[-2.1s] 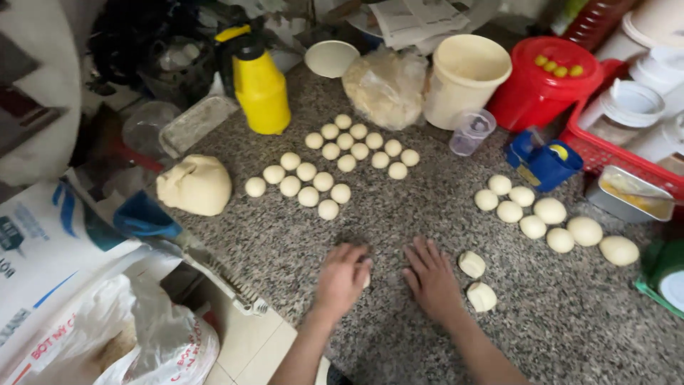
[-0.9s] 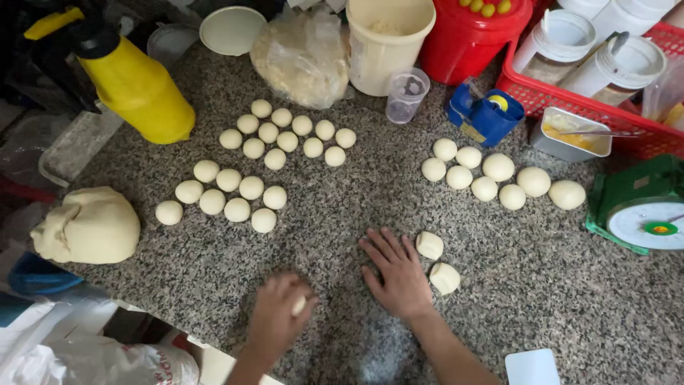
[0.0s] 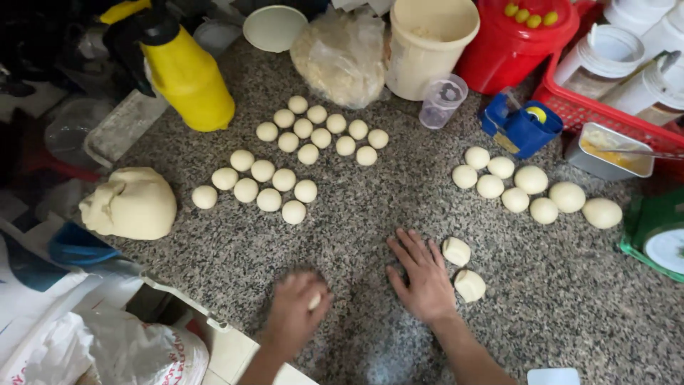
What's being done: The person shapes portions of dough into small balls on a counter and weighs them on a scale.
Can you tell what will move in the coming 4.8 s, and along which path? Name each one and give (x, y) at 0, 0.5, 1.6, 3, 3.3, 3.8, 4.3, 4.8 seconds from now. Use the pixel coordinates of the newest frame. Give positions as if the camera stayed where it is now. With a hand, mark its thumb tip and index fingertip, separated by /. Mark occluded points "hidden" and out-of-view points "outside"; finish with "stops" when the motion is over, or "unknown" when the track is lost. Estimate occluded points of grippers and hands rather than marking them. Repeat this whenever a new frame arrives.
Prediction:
small dough ball: (313, 301) (298, 287) hidden (285, 257) (297, 295) (285, 289) (278, 275) (286, 287)
left hand: (327, 289)/(324, 287) (314, 276)/(311, 276) (314, 243)/(302, 250) (302, 249)/(295, 252) (313, 286)/(306, 285) (303, 275)/(296, 276) (295, 267)/(286, 266) (302, 275)/(293, 273)

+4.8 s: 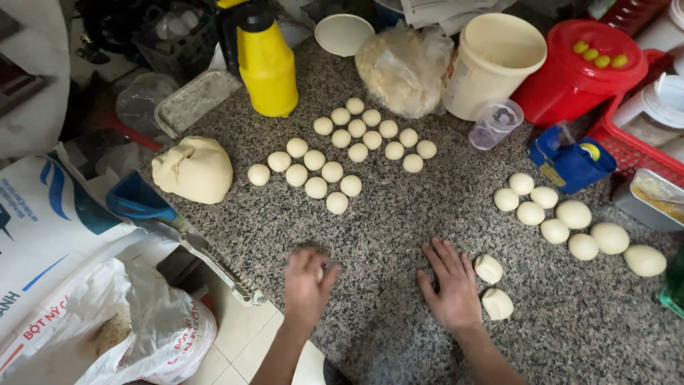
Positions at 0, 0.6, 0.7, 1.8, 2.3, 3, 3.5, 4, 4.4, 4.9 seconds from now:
small dough ball: (317, 275) (280, 197) (277, 180) (276, 187) stops
small dough ball: (488, 268) (488, 268) (488, 268) (474, 262) (450, 248) (428, 270) (395, 280) (383, 285) (374, 288) (365, 268)
left hand: (334, 266)/(325, 264) (292, 208)/(281, 173) (286, 192)/(278, 162) (335, 280)/(320, 254) (364, 299)/(356, 279) (425, 266)/(421, 248) (393, 267)/(385, 261) (393, 267)/(383, 269) (392, 279)/(385, 282) (378, 264)/(378, 266)
right hand: (420, 274)/(426, 244) (417, 273)/(424, 243) (417, 272)/(424, 243) (477, 253)/(479, 239) (450, 258)/(450, 244) (429, 275)/(424, 268) (502, 260)/(505, 252) (477, 282)/(496, 263) stops

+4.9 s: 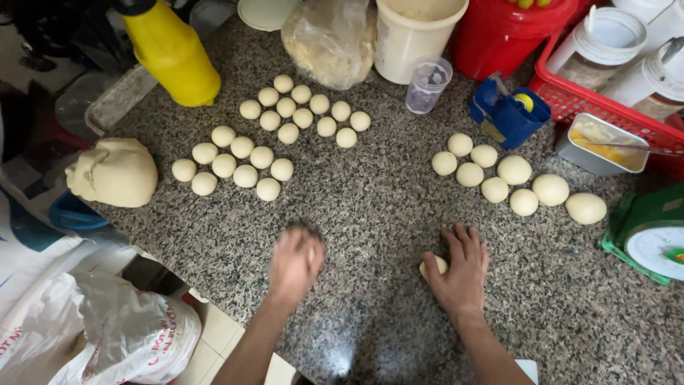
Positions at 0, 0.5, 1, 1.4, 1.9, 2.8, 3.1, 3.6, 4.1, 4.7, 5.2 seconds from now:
small dough ball: (309, 255) (309, 249) (309, 243) (309, 239) hidden hidden (318, 274) (309, 255) (306, 239) hidden hidden
left hand: (321, 248)/(321, 251) (324, 238)/(321, 244) (325, 226)/(318, 230) (329, 237)/(320, 241) (328, 226)/(324, 232) (325, 227)/(321, 234) (334, 260)/(329, 263) (325, 250)/(322, 249) (325, 229)/(319, 233) (358, 244)/(350, 253) (372, 250)/(355, 246)

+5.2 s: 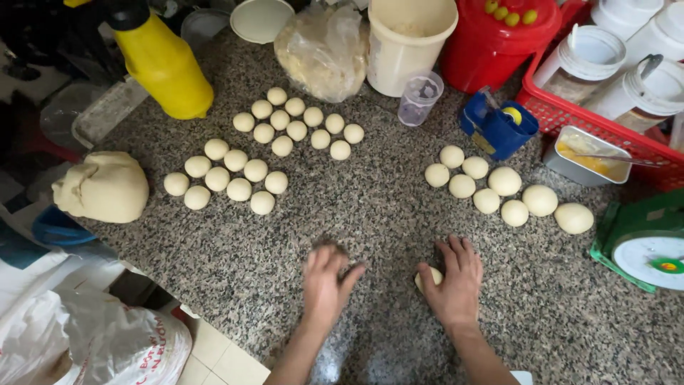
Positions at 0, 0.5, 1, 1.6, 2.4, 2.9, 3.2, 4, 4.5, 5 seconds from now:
small dough ball: hidden hidden (330, 277) (324, 246) (250, 234) (219, 209) (212, 211) stops
small dough ball: (429, 278) (429, 278) (429, 278) (429, 278) (429, 278) (421, 283) (432, 285) (371, 267) (329, 264) (320, 254)
left hand: (363, 262)/(347, 258) (358, 271)/(348, 268) (349, 264)/(342, 264) (340, 239)/(335, 240) (261, 250)/(254, 218) (232, 218)/(224, 187) (210, 226)/(191, 198) (365, 266)/(370, 253) (327, 249)/(327, 238) (325, 236)/(321, 241)
right hand: (422, 265)/(439, 243) (421, 265)/(440, 243) (420, 265)/(438, 243) (421, 265)/(441, 243) (430, 267)/(444, 247) (431, 290)/(437, 273) (437, 286)/(446, 271) (377, 266)/(373, 255) (408, 254)/(421, 230) (408, 259)/(425, 230)

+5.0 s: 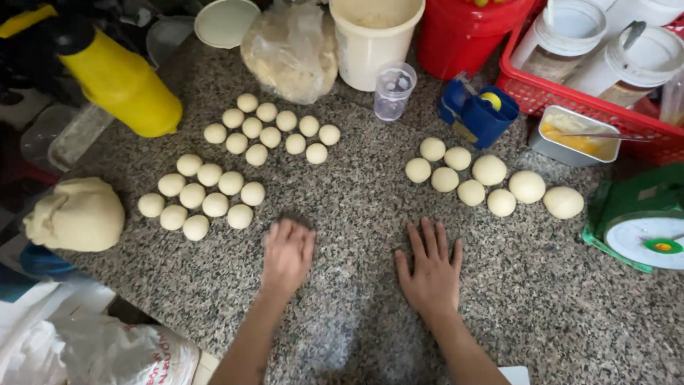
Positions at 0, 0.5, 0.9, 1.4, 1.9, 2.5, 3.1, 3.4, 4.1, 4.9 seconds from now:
small dough ball: (307, 260) (298, 251) (292, 244) (292, 244) (291, 227) (300, 249) (309, 273) (306, 264) (298, 245) (302, 281)
left hand: (313, 239)/(310, 244) (309, 226)/(306, 231) (308, 238)/(304, 241) (306, 231)/(305, 235) (308, 218)/(301, 224) (325, 252)/(325, 256) (325, 257)/(320, 262) (337, 248)/(337, 253) (317, 238)/(311, 240) (322, 269)/(314, 272)

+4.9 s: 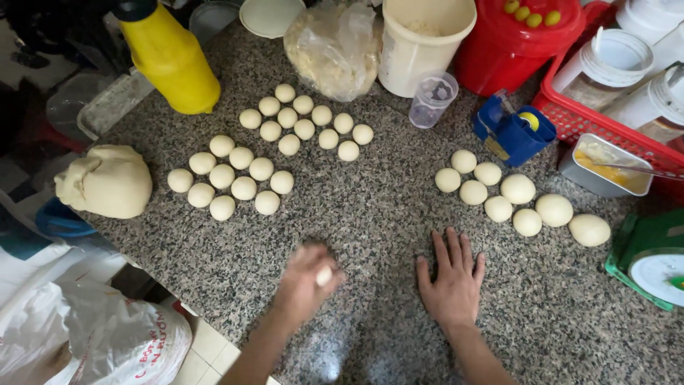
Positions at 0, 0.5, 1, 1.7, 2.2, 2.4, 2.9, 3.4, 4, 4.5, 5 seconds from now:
small dough ball: (323, 276) (313, 259) (313, 250) (310, 284) (305, 279) (310, 302) (258, 210) (258, 222) (232, 196) stops
white plastic dough scraper: outside outside outside outside outside outside outside outside outside (487, 383) outside
left hand: (341, 268)/(333, 269) (328, 252)/(323, 253) (329, 244)/(322, 246) (324, 275)/(319, 269) (319, 273)/(310, 267) (319, 305)/(318, 284) (256, 224)/(245, 188) (258, 230)/(250, 196) (368, 291)/(364, 255) (440, 351)/(440, 335) outside
right hand: (420, 260)/(438, 232) (420, 261)/(439, 233) (421, 260)/(439, 232) (422, 257)/(440, 229) (423, 256)/(441, 229) (423, 256)/(442, 230) (425, 255)/(443, 227) (423, 256)/(443, 230) (677, 293)/(635, 273) outside outside

